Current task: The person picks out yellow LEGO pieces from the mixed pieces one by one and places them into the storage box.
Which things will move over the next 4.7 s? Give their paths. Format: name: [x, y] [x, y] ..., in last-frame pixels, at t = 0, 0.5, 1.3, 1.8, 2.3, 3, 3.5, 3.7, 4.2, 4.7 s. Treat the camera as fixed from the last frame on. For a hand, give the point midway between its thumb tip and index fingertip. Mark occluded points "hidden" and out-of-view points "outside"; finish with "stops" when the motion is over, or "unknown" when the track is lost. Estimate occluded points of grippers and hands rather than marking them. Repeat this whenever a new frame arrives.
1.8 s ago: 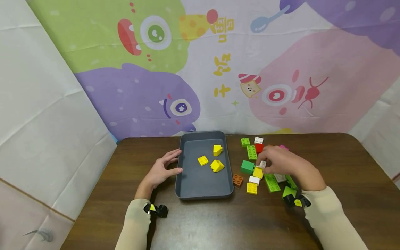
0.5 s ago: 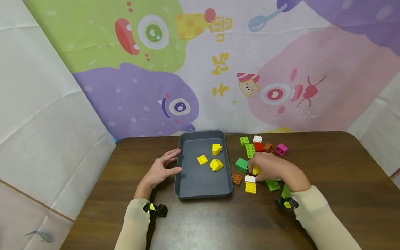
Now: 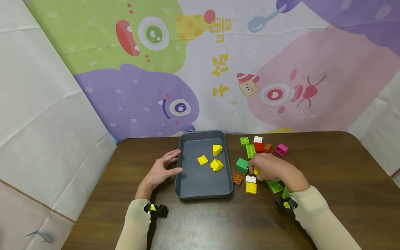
yellow square LEGO brick: [257, 170] [257, 170] [260, 164] [259, 162] [256, 154] [245, 153] [237, 153] [233, 153] [223, 154] [214, 155]
right hand: [250, 175] [249, 174] [251, 167] [251, 165] [248, 158] [239, 158] [231, 157] [228, 158] [220, 157] [211, 159]

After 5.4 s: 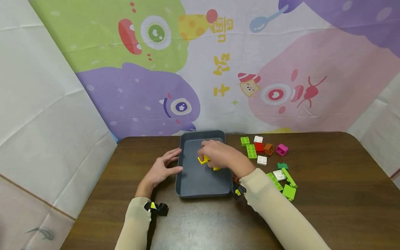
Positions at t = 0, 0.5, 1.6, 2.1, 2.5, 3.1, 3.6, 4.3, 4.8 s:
yellow square LEGO brick: [207, 159] [207, 165] [207, 172] stops
right hand: [203, 161] [203, 169] [204, 177] [203, 177] [201, 177] [202, 175] [201, 170] [202, 165] [208, 165]

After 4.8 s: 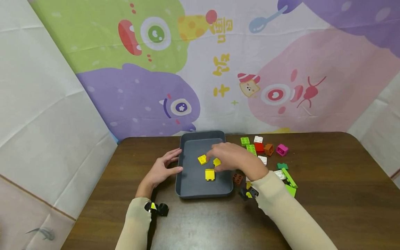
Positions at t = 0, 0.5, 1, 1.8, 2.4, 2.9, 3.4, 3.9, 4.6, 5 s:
right hand: [208, 165] [215, 168] [224, 171] [242, 169] [244, 170] [244, 176] [242, 181] [242, 184] stops

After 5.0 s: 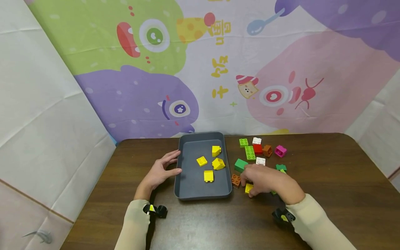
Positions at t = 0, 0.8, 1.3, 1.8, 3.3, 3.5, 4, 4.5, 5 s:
flat yellow LEGO brick: [249, 188] [250, 183] [251, 183] [251, 182] [253, 165] [252, 161] [251, 159] [251, 160] [250, 153]
right hand: [242, 188] [246, 185] [246, 186] [247, 186] [244, 167] [243, 163] [243, 161] [243, 162] [241, 155]

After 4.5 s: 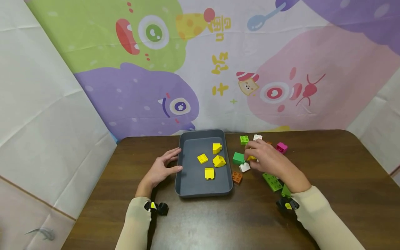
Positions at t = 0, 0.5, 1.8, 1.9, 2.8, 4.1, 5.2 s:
flat yellow LEGO brick: [252, 158] [250, 150] [229, 145] [227, 145] [212, 144] [207, 151] [207, 155]
right hand: [243, 159] [242, 152] [222, 148] [220, 148] [206, 147] [204, 154] [203, 156]

